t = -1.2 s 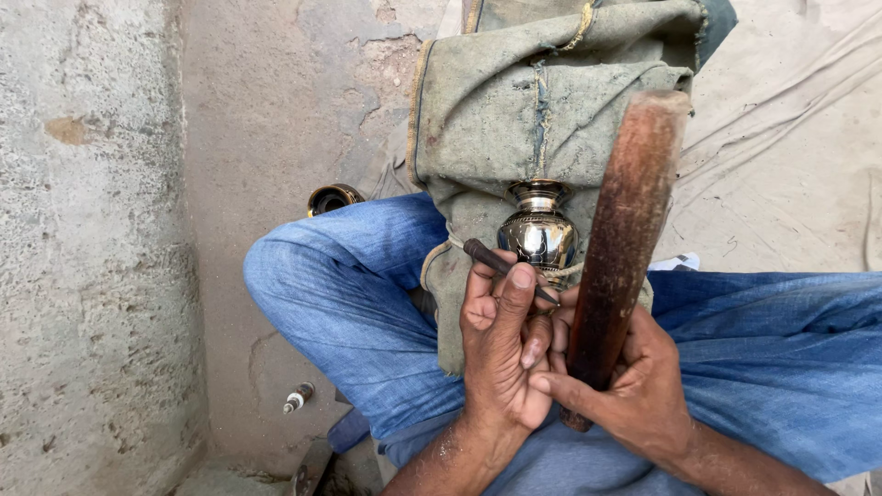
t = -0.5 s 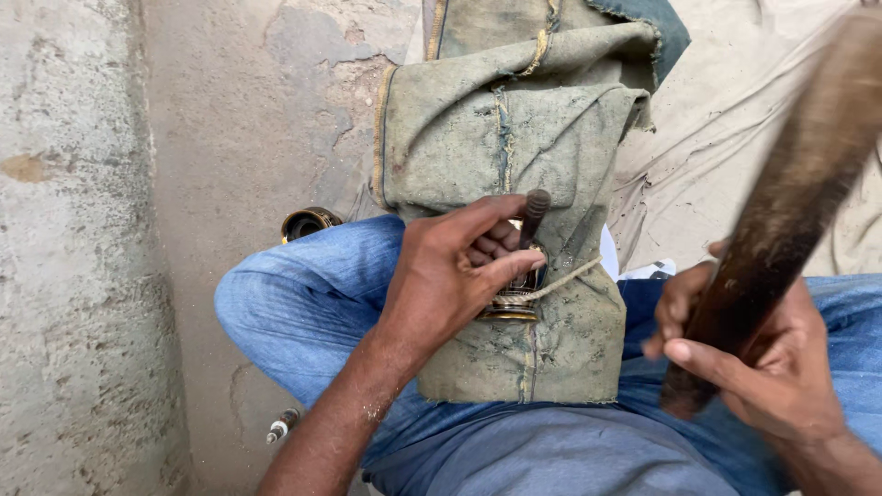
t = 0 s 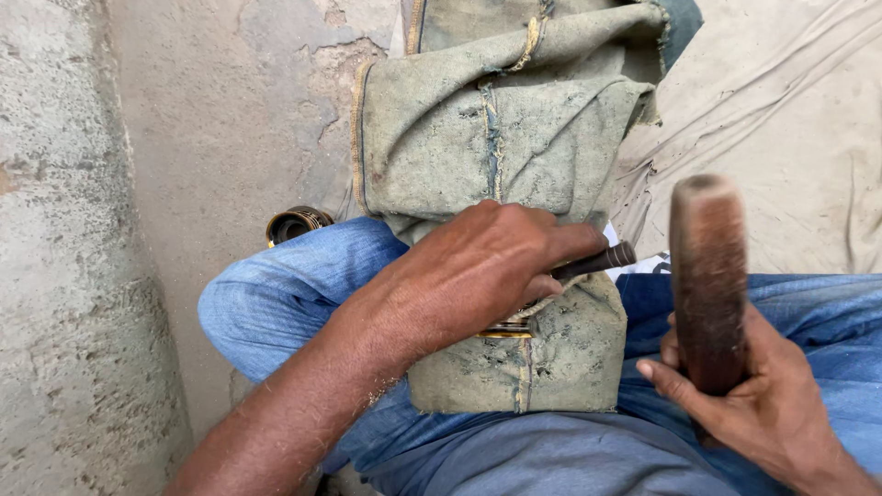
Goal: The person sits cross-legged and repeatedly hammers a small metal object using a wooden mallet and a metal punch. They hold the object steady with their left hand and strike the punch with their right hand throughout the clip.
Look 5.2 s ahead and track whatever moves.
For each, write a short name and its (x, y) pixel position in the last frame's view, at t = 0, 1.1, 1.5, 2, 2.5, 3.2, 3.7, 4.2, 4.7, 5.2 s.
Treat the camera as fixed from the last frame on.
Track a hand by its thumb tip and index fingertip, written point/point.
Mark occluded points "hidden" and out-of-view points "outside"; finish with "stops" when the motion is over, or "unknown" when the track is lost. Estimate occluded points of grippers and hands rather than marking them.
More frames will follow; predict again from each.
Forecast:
dark wooden mallet stick: (710, 296) (835, 138) (721, 114) (596, 154) (632, 173) (778, 267) (836, 236) (800, 162) (731, 101) (627, 106)
dark metal punch: (586, 265) (512, 234) (498, 242) (460, 263) (493, 249) (581, 261) (572, 234) (573, 240) (526, 227) (463, 257)
left hand: (560, 299)/(602, 245) (522, 271)/(510, 217) (516, 270)/(497, 222) (500, 273)/(462, 272) (520, 267)/(485, 238) (571, 292)/(583, 243) (563, 271)/(579, 210) (563, 276)/(582, 224) (531, 263)/(514, 212) (501, 263)/(473, 258)
right hand: (653, 374)/(681, 332) (764, 201)/(788, 163) (743, 223)/(745, 176) (714, 146)/(622, 73) (693, 182)/(633, 112) (707, 357)/(729, 299) (720, 320)/(742, 275) (713, 297)/(734, 254) (715, 204)/(710, 146) (722, 185)/(691, 111)

